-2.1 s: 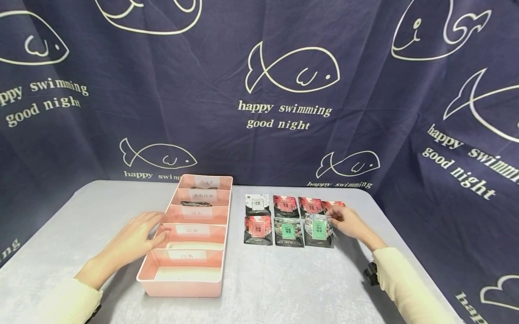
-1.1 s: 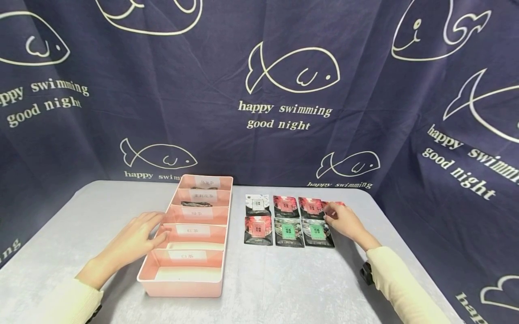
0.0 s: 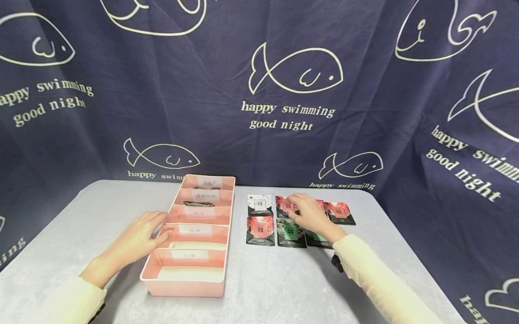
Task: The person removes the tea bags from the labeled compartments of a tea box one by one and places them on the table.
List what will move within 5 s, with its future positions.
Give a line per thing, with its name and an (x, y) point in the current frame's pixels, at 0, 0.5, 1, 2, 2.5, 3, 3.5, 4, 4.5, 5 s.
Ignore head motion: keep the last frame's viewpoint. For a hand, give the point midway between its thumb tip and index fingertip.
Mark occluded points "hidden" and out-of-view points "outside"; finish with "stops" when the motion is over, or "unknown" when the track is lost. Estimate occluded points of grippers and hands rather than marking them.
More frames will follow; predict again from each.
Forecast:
right hand: (290, 208) (268, 207) (245, 206) (215, 200) (212, 202) (213, 201) (215, 200) (216, 201) (216, 199) (220, 191)

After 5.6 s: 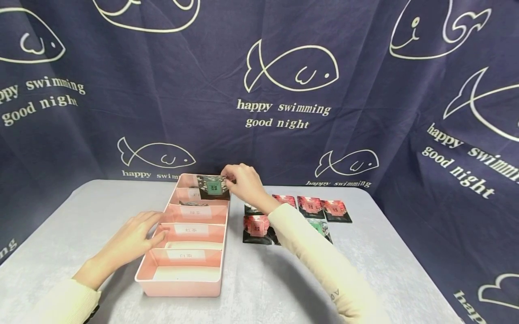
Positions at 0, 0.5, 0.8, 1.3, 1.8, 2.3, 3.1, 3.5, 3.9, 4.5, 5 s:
green-label tea bag: (213, 187) (239, 190) (257, 197) (284, 208) (311, 218) (335, 223) (352, 231) (349, 231) (346, 233) stops
right hand: (228, 179) (253, 182) (272, 189) (300, 202) (329, 211) (354, 216) (369, 223) (365, 223) (359, 224) (360, 224) (348, 215)

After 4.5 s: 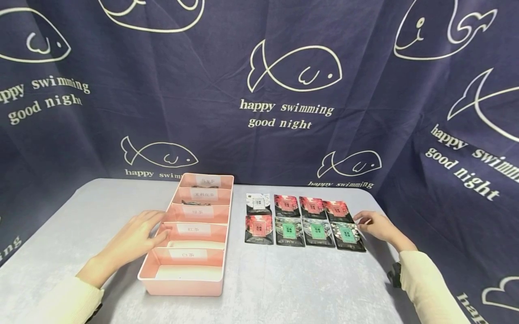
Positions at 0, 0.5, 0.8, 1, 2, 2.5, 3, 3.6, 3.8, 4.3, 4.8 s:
right hand: (362, 225) (351, 216) (335, 214) (328, 214) (269, 213) (249, 207) (227, 201) (213, 206) stops

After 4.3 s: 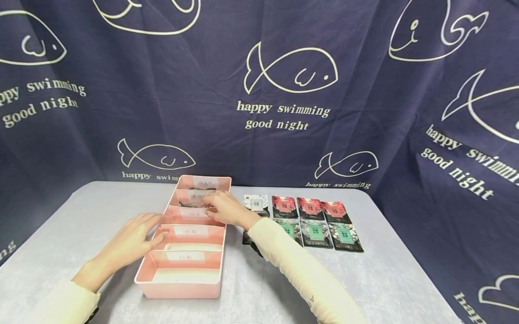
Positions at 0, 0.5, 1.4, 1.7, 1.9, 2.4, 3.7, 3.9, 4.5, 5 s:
green-label tea bag: (192, 205) (194, 205) (199, 198) (203, 194) (207, 192) (231, 191) (255, 240) (254, 249) (253, 265) (254, 266)
right hand: (208, 210) (209, 206) (214, 194) (217, 189) (223, 184) (247, 183) (270, 230) (269, 237) (269, 251) (269, 251)

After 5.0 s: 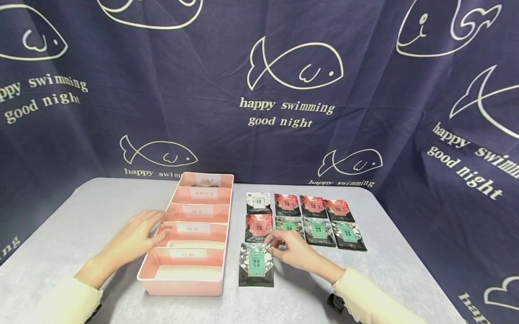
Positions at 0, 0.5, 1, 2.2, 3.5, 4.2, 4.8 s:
right hand: (272, 249) (275, 251) (275, 242) (241, 202) (221, 189) stops

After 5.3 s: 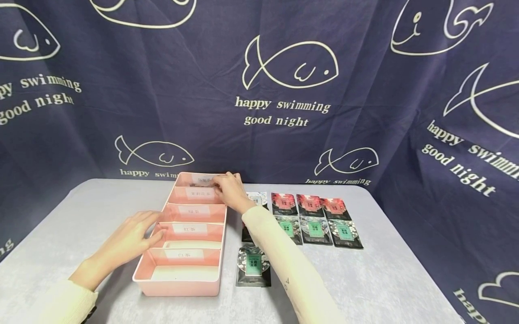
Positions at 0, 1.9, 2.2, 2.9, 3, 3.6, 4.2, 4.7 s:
brown tea bag with yellow label: (204, 184) (232, 187) (244, 196) (276, 231) (280, 235) (291, 256) (294, 266) (294, 267)
right hand: (217, 187) (248, 179) (261, 188) (293, 222) (297, 226) (308, 244) (308, 252) (306, 251)

